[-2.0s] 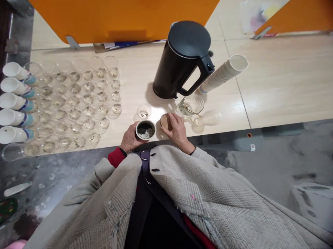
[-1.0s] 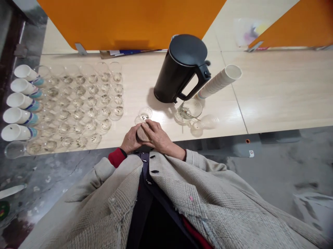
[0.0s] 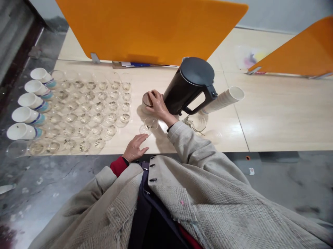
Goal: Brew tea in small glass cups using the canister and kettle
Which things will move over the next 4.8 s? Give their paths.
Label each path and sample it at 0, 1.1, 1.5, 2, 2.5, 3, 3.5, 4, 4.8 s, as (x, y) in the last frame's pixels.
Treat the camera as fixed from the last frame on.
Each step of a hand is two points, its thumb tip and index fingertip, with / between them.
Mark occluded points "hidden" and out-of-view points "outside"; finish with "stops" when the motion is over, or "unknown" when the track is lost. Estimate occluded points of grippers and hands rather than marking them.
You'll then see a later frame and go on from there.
small clear cup with tea leaves: (150, 124) (149, 130) (149, 129) (149, 129) (146, 132) stops
black electric kettle: (188, 86) (188, 86) (188, 86) (188, 86) (188, 86) (188, 86) hidden hidden (191, 105)
left hand: (148, 147)/(150, 136) (145, 141)/(143, 128) (142, 138)/(140, 127) (143, 139)/(140, 126) (144, 141)/(142, 128) (142, 142)/(140, 129) (139, 138)/(139, 129) stops
right hand: (147, 108)/(147, 92) (154, 124)/(149, 122) (180, 121)/(177, 115) (188, 120)/(199, 112) (149, 132)/(149, 124) (171, 126)/(173, 115) unknown

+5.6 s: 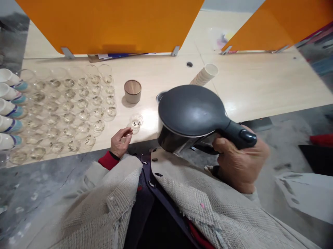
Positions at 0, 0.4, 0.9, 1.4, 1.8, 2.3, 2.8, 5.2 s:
black electric kettle: (190, 120) (166, 133) (157, 134) (155, 134) (157, 131) (156, 134) (155, 132) (165, 66)
left hand: (132, 135)/(132, 128) (152, 153)/(159, 139) (149, 152)/(157, 140) (148, 152)/(156, 141) (148, 151)/(153, 135) (147, 150)/(153, 135) (148, 149)/(155, 135) (127, 130)/(129, 126)
right hand: (208, 136)/(219, 144) (183, 138)/(199, 142) (167, 130)/(182, 131) (163, 128)/(176, 129) (174, 128)/(190, 133) (168, 128)/(178, 127) (163, 125)/(173, 124) (181, 66)/(184, 71)

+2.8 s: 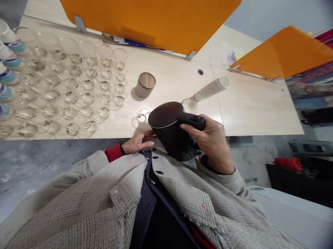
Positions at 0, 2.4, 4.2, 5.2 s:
black electric kettle: (171, 129) (185, 66) (187, 59) (187, 59)
left hand: (155, 145)/(162, 133) (131, 122)/(133, 119) (131, 122)/(133, 117) (131, 122)/(134, 116)
right hand: (180, 124)/(187, 124) (201, 70)/(202, 75) (201, 67)/(214, 61) (154, 118)/(155, 106)

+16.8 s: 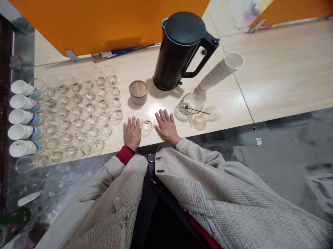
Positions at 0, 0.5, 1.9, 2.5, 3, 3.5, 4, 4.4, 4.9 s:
small gold spoon: (196, 110) (196, 110) (196, 110) (197, 108) (195, 107) (198, 109) (196, 104) (201, 103) (157, 123)

